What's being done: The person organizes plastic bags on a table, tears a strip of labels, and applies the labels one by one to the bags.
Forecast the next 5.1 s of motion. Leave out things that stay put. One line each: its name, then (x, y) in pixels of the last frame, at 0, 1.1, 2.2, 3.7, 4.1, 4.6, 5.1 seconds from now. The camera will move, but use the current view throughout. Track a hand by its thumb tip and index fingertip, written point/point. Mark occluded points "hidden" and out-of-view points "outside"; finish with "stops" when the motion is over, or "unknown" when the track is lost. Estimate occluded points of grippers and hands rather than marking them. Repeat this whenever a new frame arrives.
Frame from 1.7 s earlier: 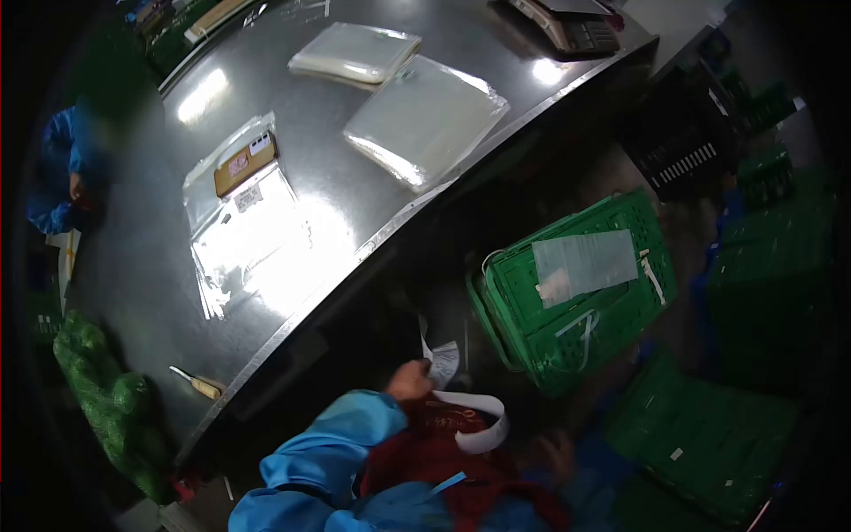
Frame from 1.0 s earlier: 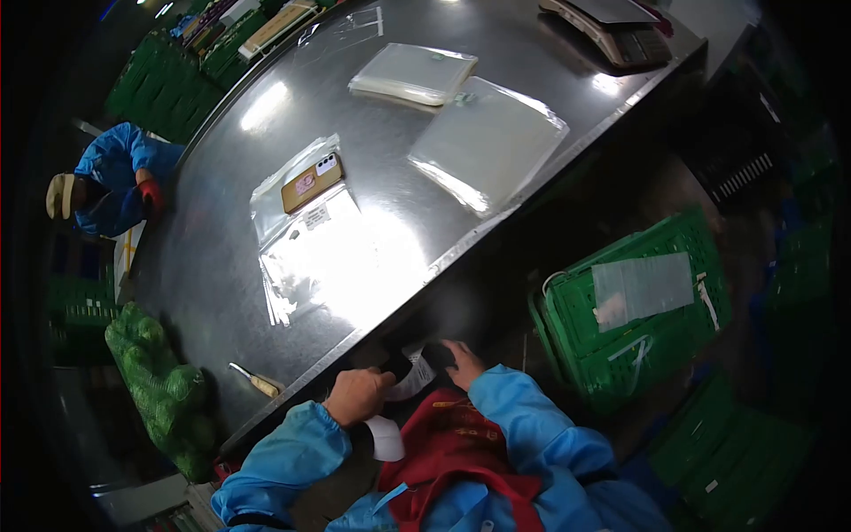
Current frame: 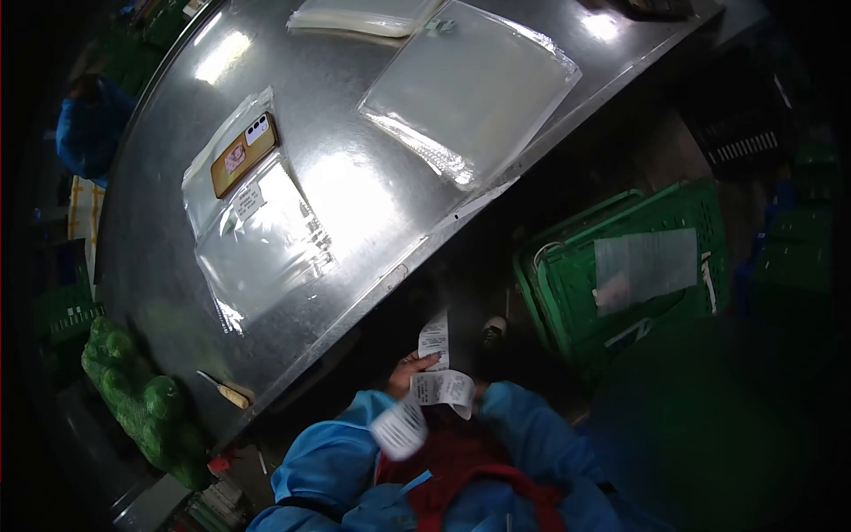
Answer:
white label strip: (439, 387) (425, 422) (399, 448) (241, 339) (228, 307) (248, 310) (216, 340)
clear plastic bag: (262, 246) (262, 246) (262, 246) (262, 254) (218, 170) stops
small white label: hidden hidden hidden hidden hidden (183, 251) (195, 171)
left hand: (432, 353)/(435, 352) (353, 398)/(366, 380) (438, 471)/(432, 455) (229, 336)/(224, 325) (211, 276)/(210, 272) (228, 299)/(226, 300) (206, 326)/(200, 320)
right hand: (445, 371)/(429, 379) (475, 448)/(461, 436) (395, 454)/(375, 437) (244, 201)/(256, 200) (204, 231)/(209, 221) (202, 232)/(210, 229) (270, 224)/(255, 210)

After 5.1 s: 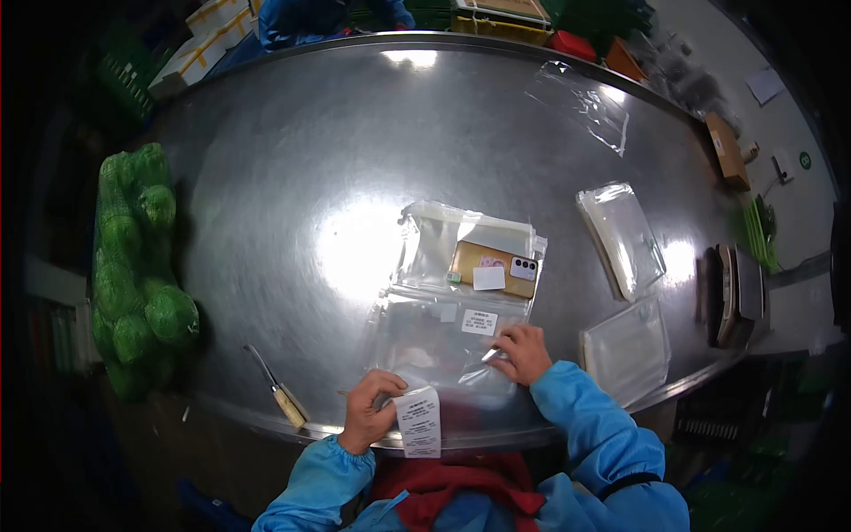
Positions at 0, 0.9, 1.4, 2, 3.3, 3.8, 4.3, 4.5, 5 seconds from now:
white label strip: (419, 422) (447, 423) (441, 428) (434, 434) (422, 435) (451, 426) (456, 422) (457, 423) (435, 436)
clear plastic bag: (445, 346) (469, 252) (469, 252) (469, 252) hidden hidden hidden hidden hidden
clear plastic bag: hidden (448, 340) (448, 340) (443, 344) (468, 252) hidden hidden hidden hidden
clear plastic bag: hidden hidden hidden hidden (445, 346) (463, 252) (470, 249) stops
small white label: hidden hidden (466, 357) (475, 324) (475, 324) hidden hidden hidden hidden
small white label: hidden hidden hidden hidden (476, 321) (489, 272) stops
left hand: (402, 397)/(402, 390) (435, 391)/(435, 383) unknown
right hand: (494, 356)/(493, 337) (455, 396)/(449, 381) (479, 359)/(482, 353) (494, 357)/(491, 342) (492, 354)/(492, 334) (522, 263)/(524, 260) (468, 386)/(464, 373) (483, 331)/(488, 323) (495, 333)/(491, 322)

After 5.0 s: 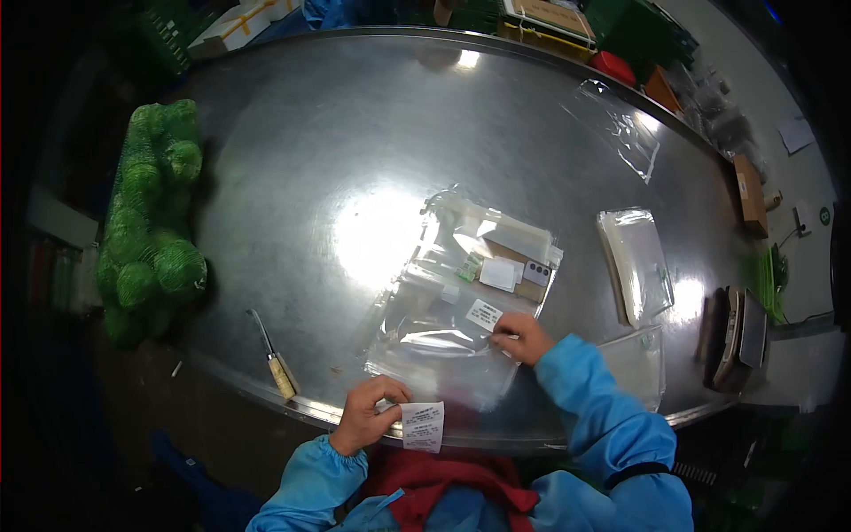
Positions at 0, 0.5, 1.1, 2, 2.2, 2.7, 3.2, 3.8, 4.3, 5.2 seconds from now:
white label strip: (423, 427) (446, 415) (426, 422) (446, 410) (457, 417) (413, 421) (445, 424) (451, 413) (410, 424) (437, 415)
clear plastic bag: (445, 343) (486, 248) (486, 248) hidden hidden hidden hidden hidden hidden hidden
clear plastic bag: hidden hidden hidden (451, 333) (451, 333) (445, 338) (469, 287) (484, 247) (484, 247) hidden
clear plastic bag: hidden hidden hidden hidden hidden hidden (450, 341) (450, 341) (441, 339) (485, 248)
small white label: (484, 315) (499, 273) (499, 273) hidden hidden hidden hidden hidden hidden hidden
small white label: hidden hidden hidden hidden (477, 326) (484, 315) (489, 301) (499, 271) (499, 271) hidden
small white label: hidden hidden hidden hidden hidden hidden hidden (470, 359) (498, 270) (498, 270)
left hand: (403, 405)/(406, 396) (442, 377)/(441, 373) (409, 393)/(407, 389) (444, 374)/(442, 371) (433, 380)/(426, 378) (398, 403)/(400, 394) (432, 400)/(436, 392) (431, 379)/(428, 377) (392, 404)/(394, 396) (418, 384)/(418, 382)
right hand: (498, 336)/(496, 325) (461, 388)/(457, 371) (492, 340)/(502, 319) (461, 381)/(462, 372) (484, 339)/(489, 333) (495, 343)/(493, 328) (526, 294)/(525, 298) (480, 353)/(481, 348) (496, 349)/(496, 334) (470, 366)/(467, 360)

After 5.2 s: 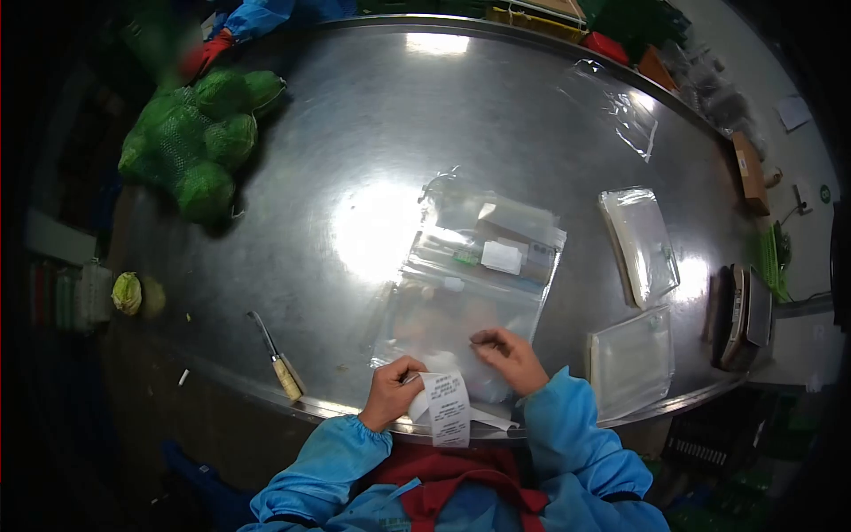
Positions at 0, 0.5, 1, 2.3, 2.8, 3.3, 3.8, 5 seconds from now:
white label strip: (447, 408) (439, 415) (392, 437) (327, 486) (450, 477) (472, 430) (450, 434) (460, 426)
clear plastic bag: (455, 326) (455, 326) (448, 334) (487, 236) (487, 236) hidden hidden hidden
clear plastic bag: hidden hidden hidden (445, 336) (451, 337) (494, 239) (494, 239) hidden
small white label: hidden (469, 304) (505, 297) (505, 297) (505, 297) hidden hidden hidden
small white label: hidden hidden hidden (490, 306) (493, 310) (508, 258) (508, 258) hidden
small white label: hidden hidden hidden hidden hidden hidden (492, 308) (506, 256)
left hand: (426, 378)/(425, 376) (408, 388)/(401, 390) (375, 433)/(375, 426) (349, 491)/(347, 483) (431, 466)/(437, 459) (455, 401)/(456, 398) (430, 424)/(423, 422) (433, 395)/(422, 395)
right hand: (478, 357)/(474, 351) (493, 318)/(497, 312) (499, 344)/(499, 327) (490, 315)/(499, 294) (507, 333)/(504, 322) (484, 413)/(475, 401) (496, 322)/(502, 302) (491, 320)/(494, 310)

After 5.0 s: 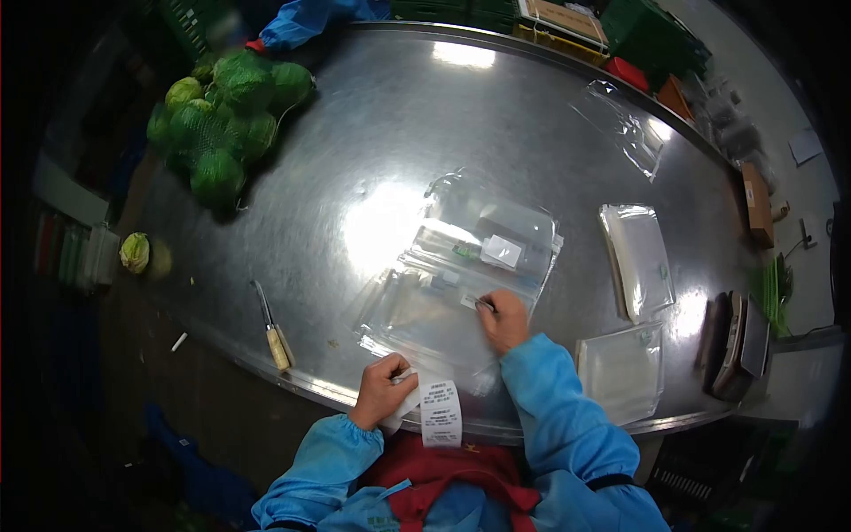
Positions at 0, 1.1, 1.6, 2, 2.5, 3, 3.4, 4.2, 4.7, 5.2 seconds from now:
white label strip: (439, 411) (450, 401) (418, 415) (433, 404) (441, 404) (426, 405) (425, 421) (409, 425) (452, 418) (435, 412)
clear plastic bag: hidden (444, 311) (440, 322) (487, 235) (487, 235) (487, 235) (487, 235) (487, 235) (487, 235) hidden
clear plastic bag: hidden hidden hidden (443, 321) (443, 321) (443, 321) (443, 321) (442, 323) (451, 325) (478, 240)
small white label: (473, 302) (499, 250) (499, 250) hidden hidden hidden hidden hidden hidden hidden
small white label: hidden (455, 350) (500, 249) (500, 249) (500, 249) (500, 249) (500, 249) (500, 249) hidden hidden
small white label: hidden hidden hidden hidden hidden hidden hidden (480, 301) (483, 296) (500, 251)
left hand: (416, 376)/(406, 375) (429, 371)/(423, 369) (402, 398)/(402, 391) (416, 377)/(419, 369) (426, 371)/(423, 367) (415, 378)/(416, 367) (410, 380)/(401, 375) (388, 414)/(389, 406) (433, 401)/(434, 393) (421, 388)/(425, 382)
right hand: (481, 311)/(485, 302) (472, 355)/(473, 348) (491, 343)/(493, 324) (552, 254)/(554, 252) (460, 374)/(457, 357) (452, 361)/(448, 353) (483, 312)/(490, 316) (490, 352)/(491, 332) (492, 322)/(494, 327) (557, 250)/(559, 247)

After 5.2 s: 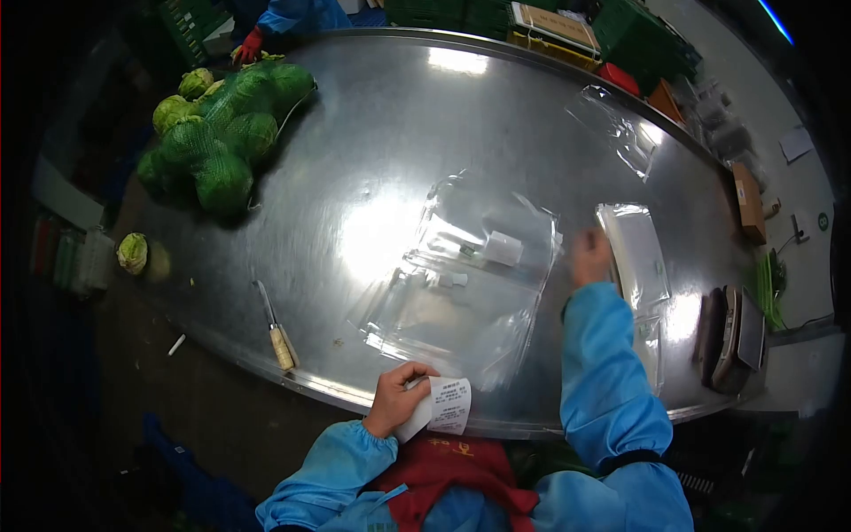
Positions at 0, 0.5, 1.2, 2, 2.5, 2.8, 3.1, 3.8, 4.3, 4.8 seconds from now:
white label strip: (445, 406) (450, 399) (419, 405) (433, 388) (444, 396) (418, 395) (415, 399) (443, 383) (458, 389) (418, 398)
clear plastic bag: (439, 326) (439, 326) (450, 319) (487, 231) (487, 231) (487, 231) (487, 231) hidden hidden hidden
clear plastic bag: hidden hidden hidden (441, 315) (441, 315) (441, 315) (446, 319) (492, 227) stops
small white label: hidden (465, 357) (487, 299) (503, 246) (503, 246) (503, 246) (503, 246) hidden hidden hidden
small white label: hidden hidden hidden hidden (480, 303) (490, 287) (504, 245) stops
left hand: (431, 382)/(434, 376) (431, 373)/(426, 370) (396, 390)/(400, 380) (425, 352)/(427, 348) (423, 360)/(418, 357) (402, 373)/(400, 368) (405, 385)/(406, 380) (436, 346)/(438, 343) (433, 348)/(428, 346) (397, 376)/(395, 375)
right hand: (558, 246)/(560, 243) (479, 349)/(480, 346) (493, 324)/(495, 312) (487, 320)/(491, 297) (489, 308)/(490, 305) (487, 319)/(506, 287) (495, 336)/(497, 316) (526, 282)/(527, 269) (489, 304)/(494, 297) (502, 321)/(501, 308)

